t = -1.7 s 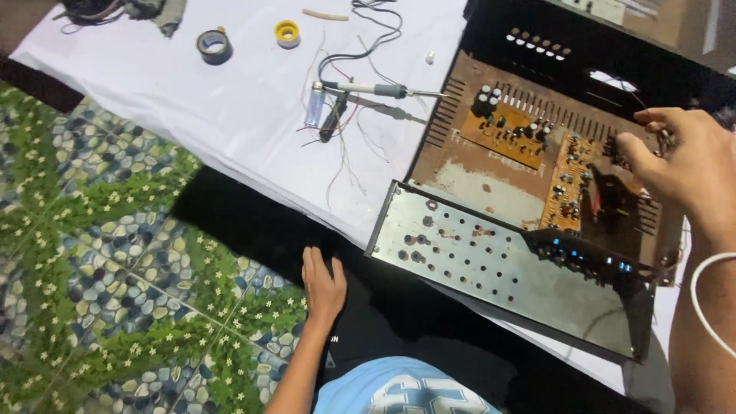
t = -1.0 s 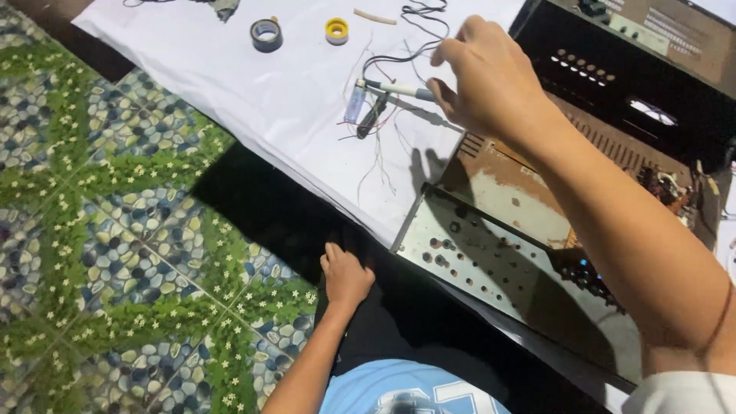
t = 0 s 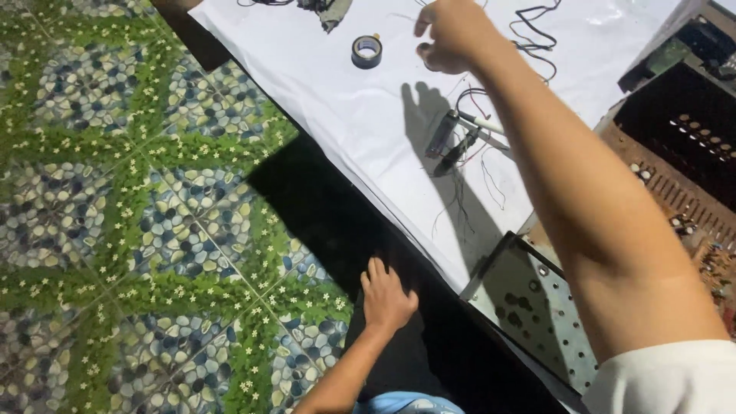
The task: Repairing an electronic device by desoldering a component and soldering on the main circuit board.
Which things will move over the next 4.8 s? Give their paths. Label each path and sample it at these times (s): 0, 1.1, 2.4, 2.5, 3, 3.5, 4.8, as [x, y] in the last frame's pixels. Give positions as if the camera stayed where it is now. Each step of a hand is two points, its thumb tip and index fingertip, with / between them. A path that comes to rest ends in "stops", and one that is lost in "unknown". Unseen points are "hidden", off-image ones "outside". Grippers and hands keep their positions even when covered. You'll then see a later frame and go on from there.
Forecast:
black tape roll: [367, 51] hidden outside outside [601, 356] [594, 340] [546, 317]
thin solder wire: [403, 16] hidden outside outside outside outside [618, 369]
left hand: [411, 290]/[390, 270] [403, 277]/[383, 257] outside/[633, 403] outside/[608, 390] [597, 364]/[568, 342] [594, 343]/[566, 332] [561, 374]/[563, 383]

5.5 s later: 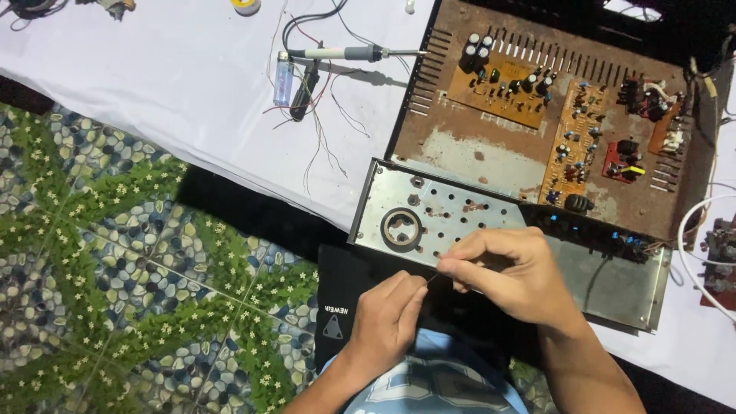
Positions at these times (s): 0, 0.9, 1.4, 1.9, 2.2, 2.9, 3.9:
thin solder wire: [432, 277] [411, 259] [423, 254] [393, 259] [401, 253] [432, 248] [432, 249]
left hand: [421, 288]/[426, 296] [411, 282]/[417, 292] [418, 283]/[419, 293] [366, 258]/[386, 266] [363, 246]/[379, 259] [425, 275]/[427, 292] [418, 274]/[420, 280]
right hand: [440, 267]/[450, 274] [412, 270]/[407, 273] [423, 241]/[418, 241] [403, 294]/[399, 283] [426, 264]/[420, 258] [441, 237]/[430, 233] [456, 220]/[449, 214]

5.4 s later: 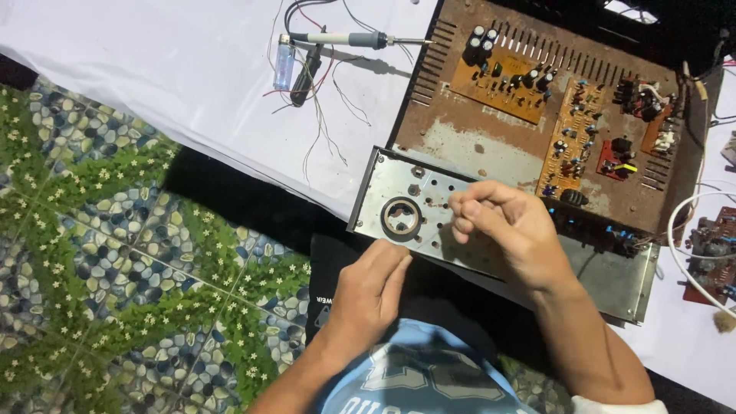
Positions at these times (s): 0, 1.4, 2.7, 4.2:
soldering iron with white and grey handle: [351, 39] [540, 17] [540, 44] [533, 53]
thin solder wire: [431, 232] [447, 94] stops
left hand: [403, 259]/[409, 265] [406, 107]/[416, 113] [409, 102]/[409, 113] [433, 79]/[411, 100]
right hand: [463, 207]/[457, 206] outside [569, 21]/[593, 36] [581, 39]/[605, 50]

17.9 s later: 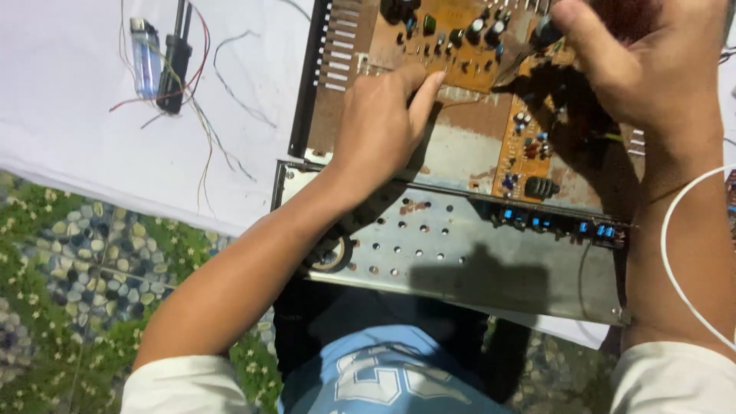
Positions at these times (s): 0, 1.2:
soldering iron with white and grey handle: [549, 31] [575, 0]
left hand: [438, 76]/[418, 118] [456, 88]/[442, 101]
right hand: outside/[600, 23] [551, 15]/outside

